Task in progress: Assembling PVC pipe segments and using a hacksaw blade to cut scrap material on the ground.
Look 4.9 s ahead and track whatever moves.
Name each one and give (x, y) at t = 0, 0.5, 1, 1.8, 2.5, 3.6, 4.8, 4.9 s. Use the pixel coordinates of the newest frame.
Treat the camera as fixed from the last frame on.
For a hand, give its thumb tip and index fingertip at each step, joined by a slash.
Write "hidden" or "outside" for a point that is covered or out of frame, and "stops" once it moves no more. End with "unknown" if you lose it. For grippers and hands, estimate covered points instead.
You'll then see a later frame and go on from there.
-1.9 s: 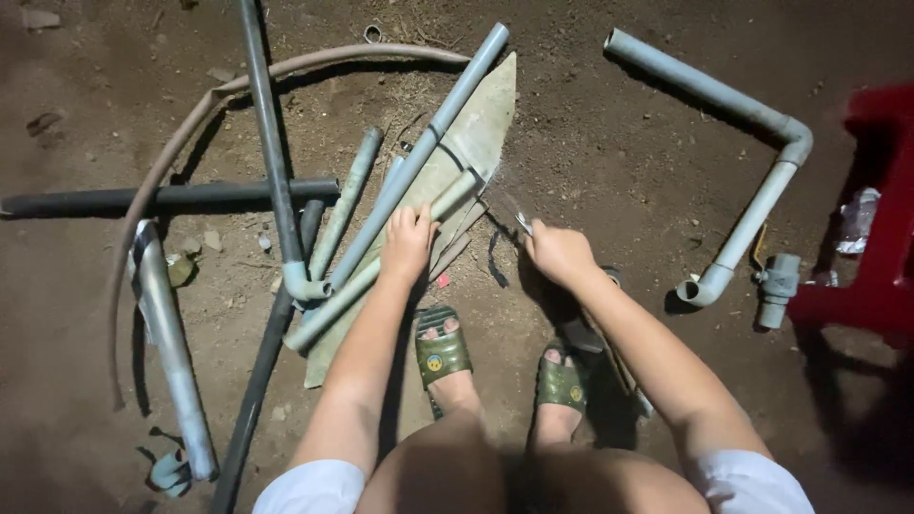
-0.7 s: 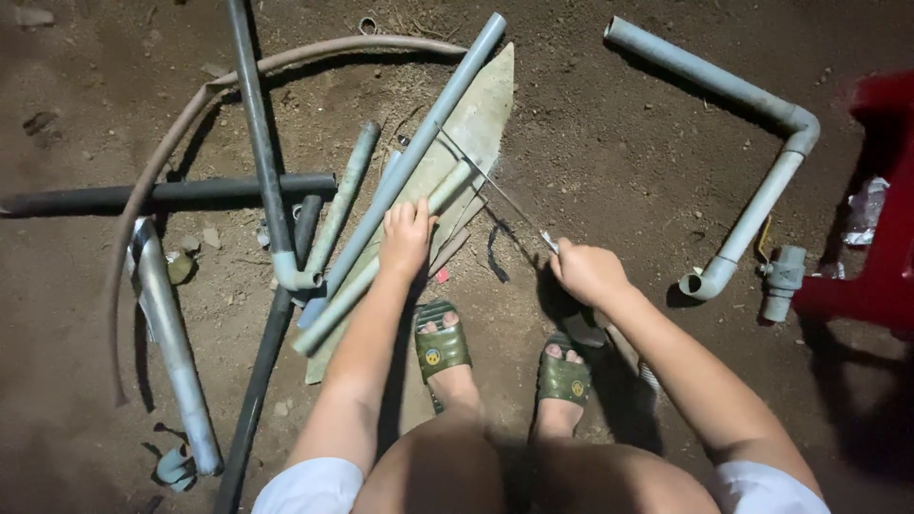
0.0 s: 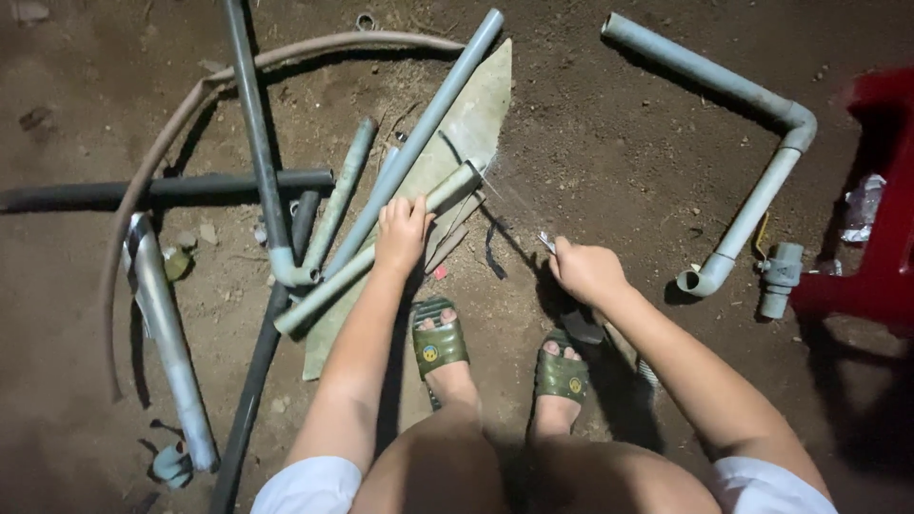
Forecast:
hacksaw blade: (500, 194) (475, 164) (462, 140) (438, 110) (475, 165) (480, 171) (504, 189) (507, 191)
right hand: (555, 257)/(568, 255) (522, 231)/(535, 232) (510, 219)/(523, 222) (491, 192)/(506, 196) (527, 238)/(540, 236) (537, 236)/(550, 235) (569, 253)/(583, 252) (568, 257)/(582, 258)

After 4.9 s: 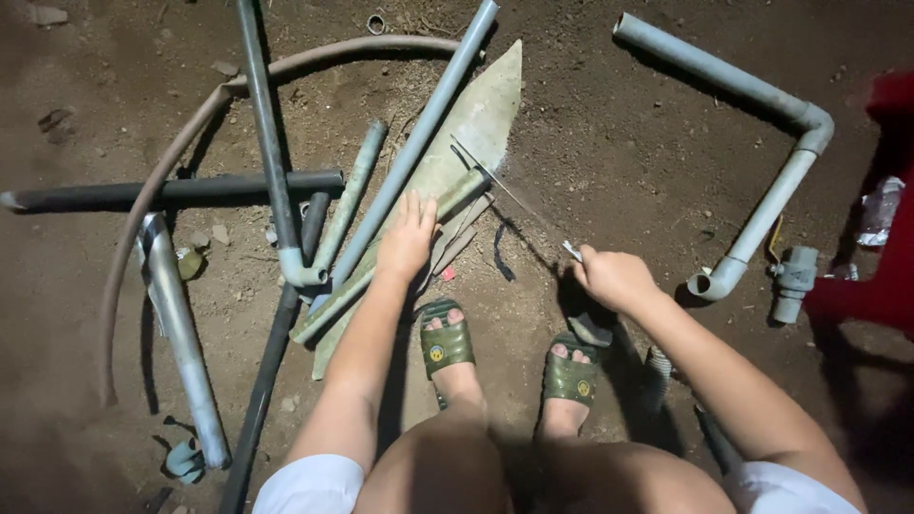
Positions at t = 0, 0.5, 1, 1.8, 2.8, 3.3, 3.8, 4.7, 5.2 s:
hacksaw blade: (516, 197) (476, 161) (496, 194) (519, 205) (475, 170) (507, 196) (513, 208) (514, 216) (500, 192)
right hand: (577, 265)/(591, 265) (521, 237)/(534, 236) (544, 272)/(555, 269) (578, 274)/(592, 272) (538, 239)/(553, 238) (567, 262)/(582, 262) (571, 278)/(586, 278) (568, 284)/(581, 284) (557, 265)/(570, 264)

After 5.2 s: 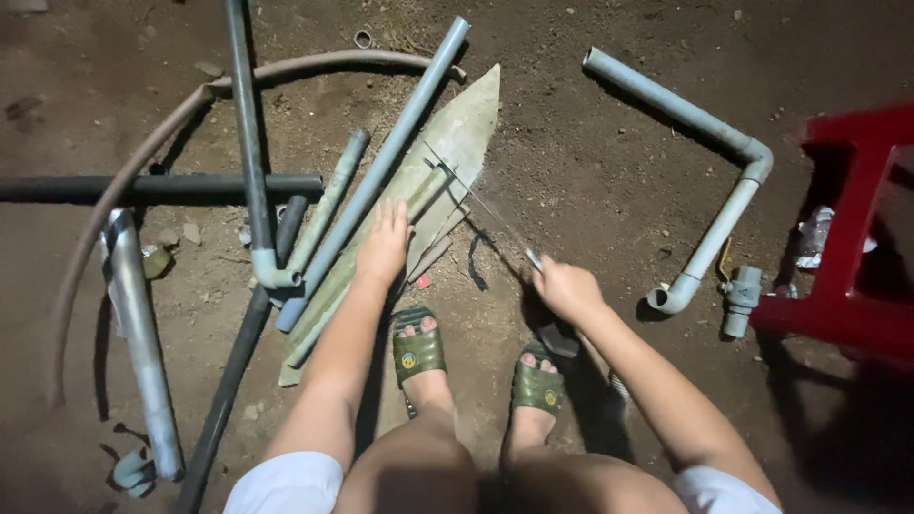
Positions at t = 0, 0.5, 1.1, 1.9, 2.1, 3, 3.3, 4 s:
hacksaw blade: (483, 204) (455, 180) (470, 192) (522, 202) (484, 169) (434, 158) stops
right hand: (536, 277)/(548, 276) (504, 250)/(518, 251) (519, 260)/(534, 261) (578, 287)/(591, 284) (533, 254)/(547, 255) (488, 217)/(501, 216) (493, 228)/(505, 229) (492, 227)/(503, 228)

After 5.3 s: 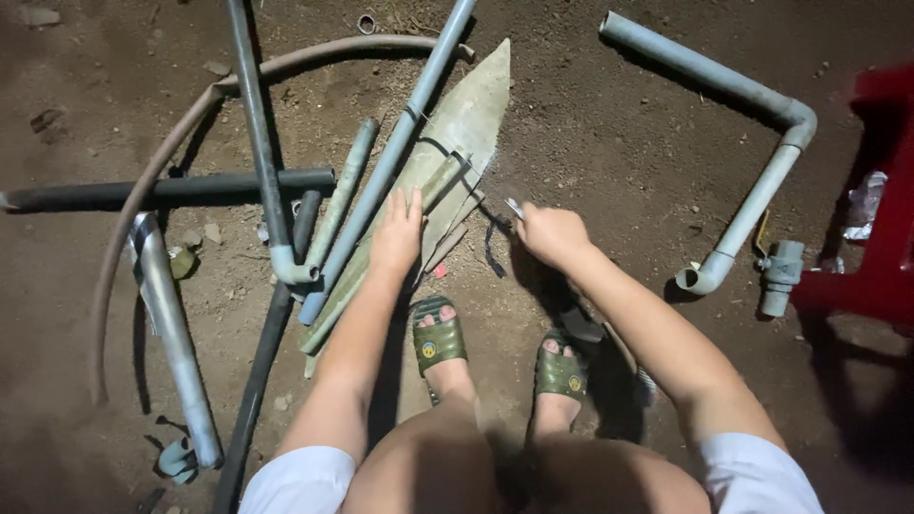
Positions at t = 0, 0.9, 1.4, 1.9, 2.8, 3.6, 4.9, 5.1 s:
hacksaw blade: (464, 158) (489, 178) (459, 161) (473, 168) (470, 163) (500, 197) (481, 182) (501, 199)
right hand: (522, 224)/(535, 223) (544, 243)/(558, 240) (516, 222)/(528, 219) (533, 233)/(545, 231) (535, 232)/(550, 230) (556, 264)/(572, 262) (539, 244)/(551, 241) (556, 266)/(571, 264)

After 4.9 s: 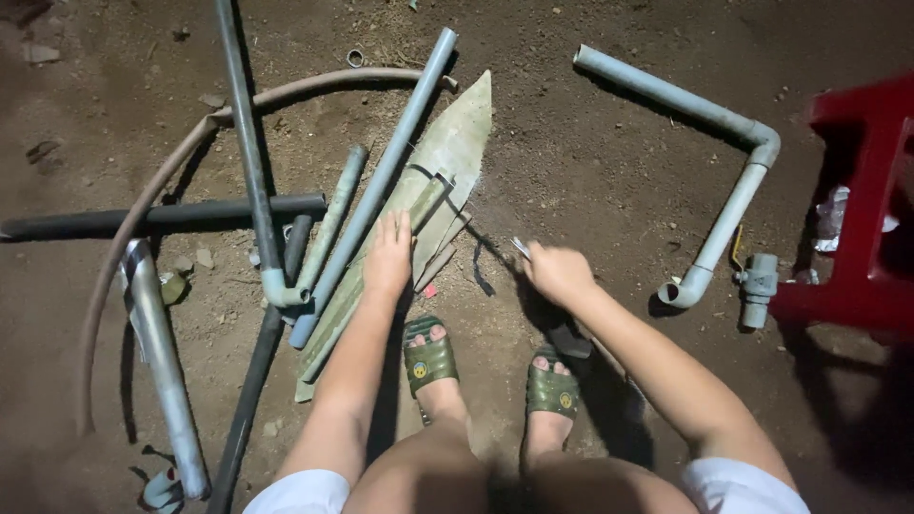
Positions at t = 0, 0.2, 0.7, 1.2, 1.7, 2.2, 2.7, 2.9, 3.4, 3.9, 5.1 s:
hacksaw blade: (470, 201) (489, 218) (479, 211) (450, 179) (466, 200) (491, 222) (438, 179) (449, 186) (446, 183) (462, 151) (441, 172)
right hand: (527, 262)/(538, 258) (544, 283)/(559, 281) (538, 278)/(551, 275) (507, 246)/(521, 246) (515, 262)/(530, 264) (546, 287)/(562, 288) (499, 236)/(511, 235) (512, 242)/(524, 242) (500, 241)/(514, 241) (501, 230)/(515, 238) (490, 229)/(502, 230)

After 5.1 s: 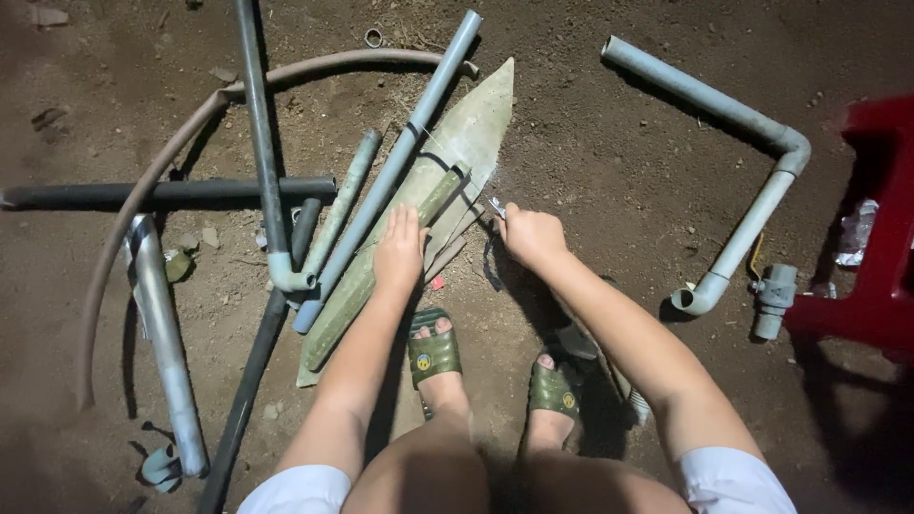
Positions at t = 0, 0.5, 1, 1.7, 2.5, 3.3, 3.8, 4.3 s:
hacksaw blade: (454, 161) (469, 174) (466, 178) (488, 201) (488, 198) (460, 175) (499, 216) (465, 182)
right hand: (502, 223)/(515, 224) (518, 243)/(532, 245) (522, 244)/(537, 247) (542, 267)/(557, 268) (549, 261)/(562, 260) (517, 239)/(531, 241) (553, 285)/(568, 285) (527, 247)/(543, 248)

